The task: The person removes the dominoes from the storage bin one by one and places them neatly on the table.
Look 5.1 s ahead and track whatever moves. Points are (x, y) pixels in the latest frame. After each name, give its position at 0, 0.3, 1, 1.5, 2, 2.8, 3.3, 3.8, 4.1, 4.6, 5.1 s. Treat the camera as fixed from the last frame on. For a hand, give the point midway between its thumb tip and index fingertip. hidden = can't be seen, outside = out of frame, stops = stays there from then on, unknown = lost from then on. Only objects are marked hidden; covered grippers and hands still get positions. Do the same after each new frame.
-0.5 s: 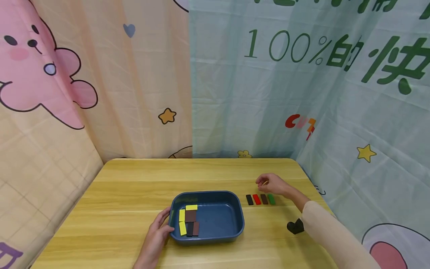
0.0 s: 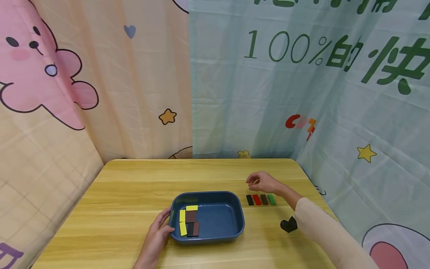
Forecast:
brown domino: (196, 229) (196, 229) (196, 229) (196, 229) (196, 229) (196, 229) (196, 231) (196, 230) (196, 226) (198, 211) (208, 202)
right hand: (247, 187) (242, 187) (228, 190) (216, 194) (201, 205) (193, 225) (194, 234) (194, 235) (193, 232) (196, 217) (207, 204)

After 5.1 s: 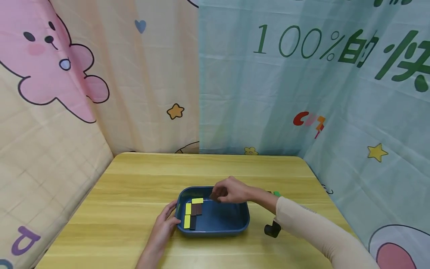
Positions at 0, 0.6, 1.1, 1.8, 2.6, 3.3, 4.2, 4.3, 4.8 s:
brown domino: (214, 197) (228, 195) (243, 193) (260, 208) (259, 211) stops
right hand: (213, 199) (229, 198) (242, 195) (261, 210) (261, 215) (257, 207) (235, 194) (231, 193) (215, 196)

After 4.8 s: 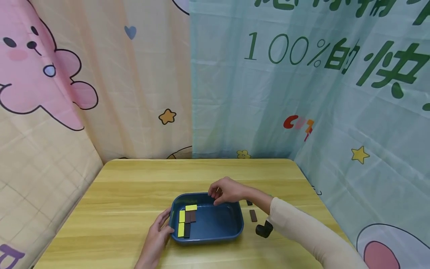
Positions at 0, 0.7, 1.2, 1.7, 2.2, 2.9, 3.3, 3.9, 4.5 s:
black domino: (187, 230) (187, 230) (187, 230) (187, 230) (186, 230) (186, 224) (188, 216) (196, 205) (215, 197)
right hand: (210, 201) (195, 211) (186, 220) (185, 228) (186, 232) (184, 226) (189, 217) (198, 209) (215, 201)

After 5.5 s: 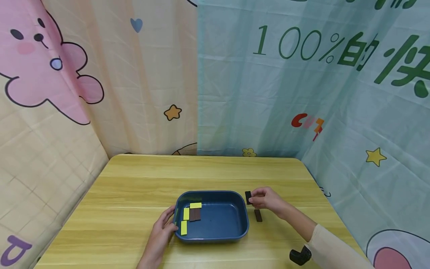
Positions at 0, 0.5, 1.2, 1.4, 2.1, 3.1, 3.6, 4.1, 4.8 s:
black domino: (249, 197) (262, 205) (266, 215) (266, 215) (266, 214) (266, 214) (266, 214) (266, 214) hidden
right hand: (248, 200) (262, 209) (268, 219) (268, 219) (268, 213) (245, 195) (230, 194) (211, 197) (191, 209)

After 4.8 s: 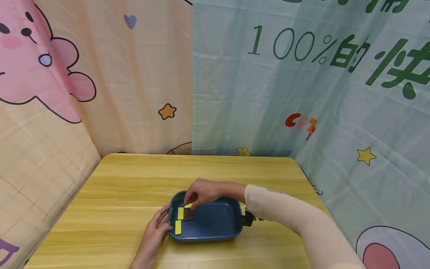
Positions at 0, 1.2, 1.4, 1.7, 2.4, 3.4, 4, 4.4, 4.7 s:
yellow domino: (178, 227) (180, 227) (180, 228) (177, 227) (182, 214) (203, 200) (217, 195) (227, 193) (231, 193)
right hand: (186, 208) (179, 230) (179, 230) (176, 228) (182, 214) (202, 202) (216, 196) (226, 195) (230, 195)

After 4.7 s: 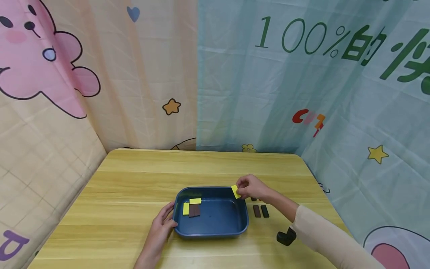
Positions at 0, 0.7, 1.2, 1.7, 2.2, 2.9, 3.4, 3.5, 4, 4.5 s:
yellow domino: (236, 191) (249, 195) (263, 200) (271, 208) (273, 211) stops
right hand: (235, 193) (249, 196) (263, 200) (271, 207) (272, 211) (272, 206) (259, 193) (254, 192) (237, 190) (217, 194)

